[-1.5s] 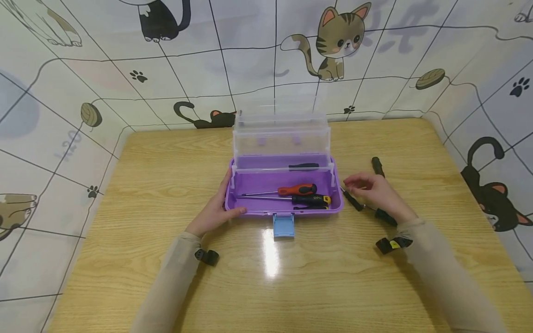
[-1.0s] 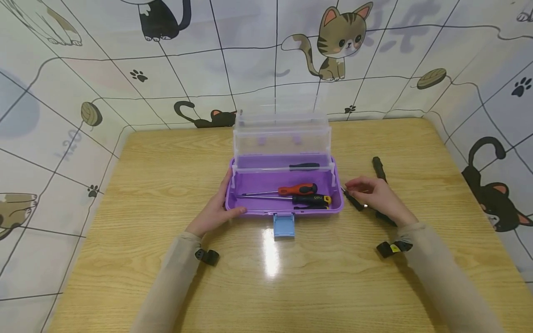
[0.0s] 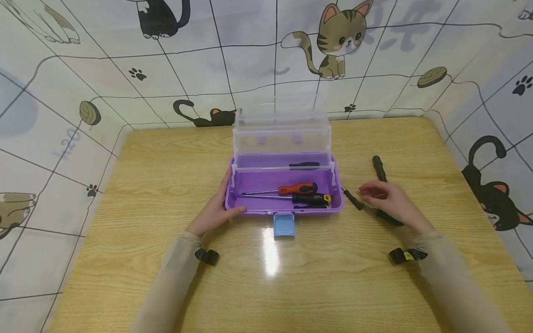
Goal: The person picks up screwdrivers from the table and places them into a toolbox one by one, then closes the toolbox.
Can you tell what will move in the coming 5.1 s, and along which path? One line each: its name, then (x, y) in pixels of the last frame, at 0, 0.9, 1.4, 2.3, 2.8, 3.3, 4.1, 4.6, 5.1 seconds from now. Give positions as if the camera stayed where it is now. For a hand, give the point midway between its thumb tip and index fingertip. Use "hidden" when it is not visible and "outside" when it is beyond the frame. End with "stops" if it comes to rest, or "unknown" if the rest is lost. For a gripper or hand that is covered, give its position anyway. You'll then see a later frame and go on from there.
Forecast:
stubby green-handled screwdriver: (383, 215) (385, 211) (386, 212) (383, 199) (378, 186) (375, 179) (368, 167) (365, 159) (361, 155)
right hand: (364, 194) (383, 209) (385, 212) (385, 198) (380, 187) (376, 178) (370, 166) (367, 159) (363, 154)

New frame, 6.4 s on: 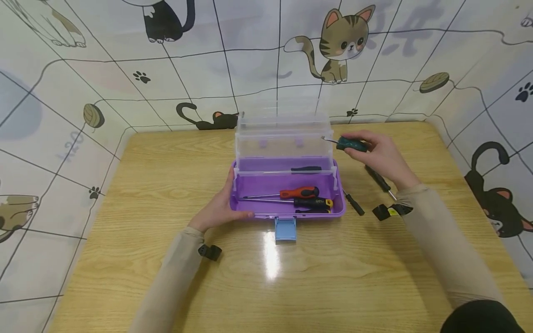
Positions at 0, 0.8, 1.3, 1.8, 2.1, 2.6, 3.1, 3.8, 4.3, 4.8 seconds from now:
stubby green-handled screwdriver: (346, 143) (327, 126) (310, 122) (302, 124) stops
right hand: (347, 143) (328, 126) (312, 122) (304, 124) (304, 124) (319, 116) (334, 122) (347, 135) (351, 141) (357, 150)

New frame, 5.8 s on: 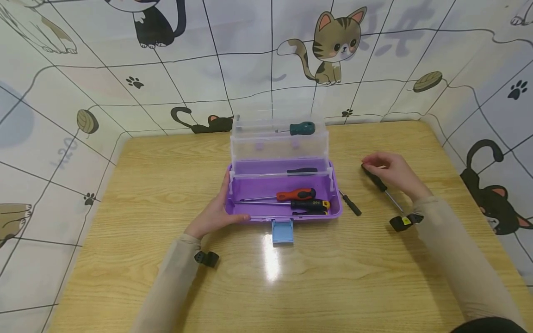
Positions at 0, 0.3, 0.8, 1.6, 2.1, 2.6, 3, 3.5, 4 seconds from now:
medium black screwdriver: (381, 186) (381, 186) (382, 186) (376, 190) (372, 189) (371, 188) (387, 171) (384, 162) (376, 149)
right hand: (368, 164) (372, 165) (368, 166) (384, 171) (384, 179) (390, 182) (405, 174) (403, 166) (395, 153)

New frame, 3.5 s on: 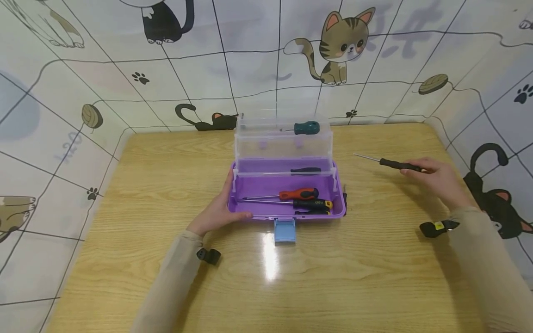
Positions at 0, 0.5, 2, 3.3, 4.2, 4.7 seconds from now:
medium black screwdriver: (390, 163) (382, 149) (332, 116) (294, 111) (291, 116) (291, 116)
right hand: (407, 168) (399, 154) (350, 117) (311, 110) (335, 115) (344, 126)

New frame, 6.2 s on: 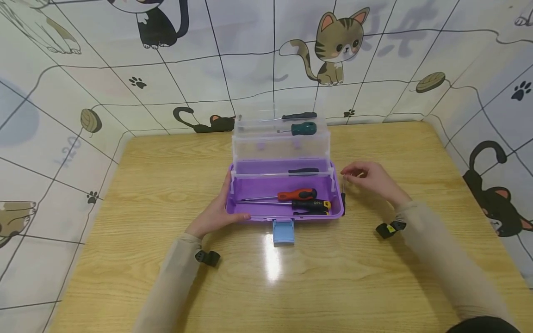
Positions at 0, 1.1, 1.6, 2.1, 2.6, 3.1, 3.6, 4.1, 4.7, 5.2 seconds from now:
small black screwdriver: (344, 199) (343, 198) (344, 198) (346, 197) (346, 194) (351, 186) (356, 175) (355, 166) (335, 159) (309, 156)
right hand: (346, 175) (345, 199) (347, 197) (349, 199) (352, 197) (358, 190) (363, 180) (363, 170) (344, 163) (320, 158)

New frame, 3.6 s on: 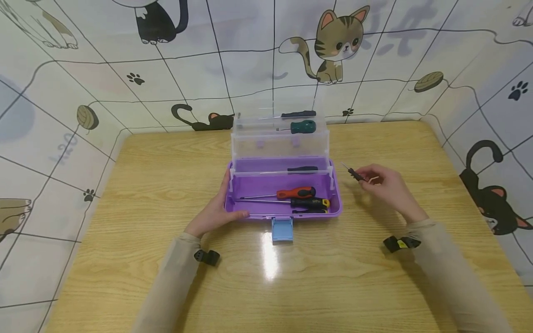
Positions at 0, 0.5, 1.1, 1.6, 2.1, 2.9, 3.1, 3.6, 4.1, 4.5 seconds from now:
small black screwdriver: (355, 174) (354, 164) (334, 157) (309, 154) (290, 158) (288, 162) stops
left hand: (241, 190) (241, 190) (240, 191) (241, 191) (241, 191) (240, 191) (241, 190) (241, 190) (242, 189) (234, 172)
right hand: (362, 178) (362, 169) (343, 161) (319, 157) (299, 160) (301, 157) (306, 154) (316, 149) (328, 151) (333, 153)

